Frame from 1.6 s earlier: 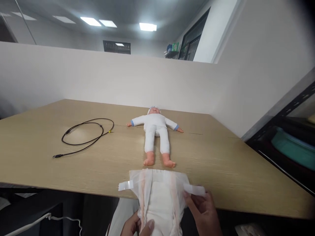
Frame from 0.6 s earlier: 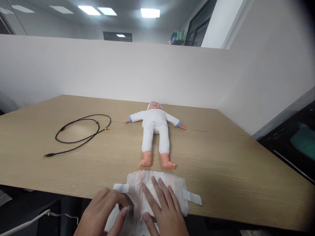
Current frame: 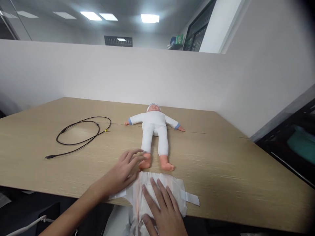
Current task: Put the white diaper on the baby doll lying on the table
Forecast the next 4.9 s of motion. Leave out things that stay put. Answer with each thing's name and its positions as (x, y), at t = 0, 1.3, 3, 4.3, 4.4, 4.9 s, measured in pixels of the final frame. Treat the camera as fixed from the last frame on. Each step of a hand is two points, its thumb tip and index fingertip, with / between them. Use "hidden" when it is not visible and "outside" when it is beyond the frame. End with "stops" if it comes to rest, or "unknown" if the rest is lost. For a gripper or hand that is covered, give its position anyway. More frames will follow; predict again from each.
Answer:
white diaper: (155, 201) (152, 186) (148, 147) (149, 148) stops
baby doll in white outfit: (155, 125) (154, 121) (148, 118) (151, 117) stops
left hand: (136, 170)/(147, 159) (166, 136)/(174, 136) (157, 122)/(165, 115) stops
right hand: (146, 211)/(143, 187) (144, 197)/(141, 174) (148, 140)/(146, 133) (154, 153)/(149, 141) (155, 153)/(150, 141) (158, 149)/(154, 139)

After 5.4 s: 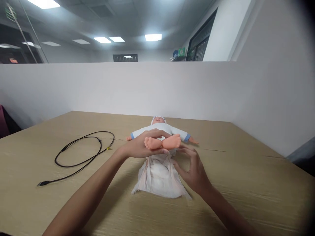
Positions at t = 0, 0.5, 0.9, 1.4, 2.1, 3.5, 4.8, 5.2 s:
white diaper: (159, 176) (159, 176) (159, 176) (159, 176) (160, 172) (159, 156) (159, 170) (156, 171)
baby doll in white outfit: (159, 136) (164, 142) (160, 143) (158, 142) (162, 158) stops
left hand: (169, 152)/(172, 141) (171, 175)/(179, 156) (141, 184)/(151, 171) (138, 182)/(152, 179) (147, 194)/(153, 182) (154, 138)/(150, 144) (180, 158)/(176, 155) (180, 167)/(177, 158)
right hand: (175, 159)/(180, 150) (174, 163)/(177, 148) (188, 177)/(181, 176) (183, 176)/(177, 179) (174, 197)/(169, 182) (169, 144)/(172, 149) (173, 152)/(171, 152) (186, 167)/(186, 168)

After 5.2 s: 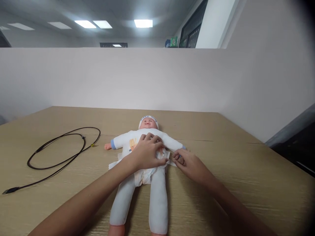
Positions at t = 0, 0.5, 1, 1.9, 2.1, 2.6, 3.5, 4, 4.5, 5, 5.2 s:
right hand: (174, 158)/(174, 159) (170, 165)/(179, 169) (170, 165)/(179, 169) (168, 157)/(177, 161) (171, 152)/(178, 155) (171, 151)/(176, 152) (171, 153)/(173, 151) (163, 152)/(166, 150) (169, 152)/(170, 149) (163, 152)/(165, 151) (161, 151)/(163, 150)

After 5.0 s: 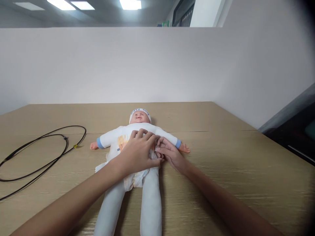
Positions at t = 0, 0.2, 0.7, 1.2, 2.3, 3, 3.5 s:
left hand: (159, 158)/(158, 145) (161, 158)/(159, 144) (163, 158)/(160, 142) (162, 157)/(162, 139) (128, 188)/(123, 184) (129, 184)/(128, 180) (133, 188)/(127, 179)
right hand: (156, 148)/(158, 146) (154, 147)/(156, 145) (153, 145)/(153, 142) (156, 143)/(156, 141) (145, 205)/(138, 203) (141, 182)/(144, 181) (144, 183)/(154, 179)

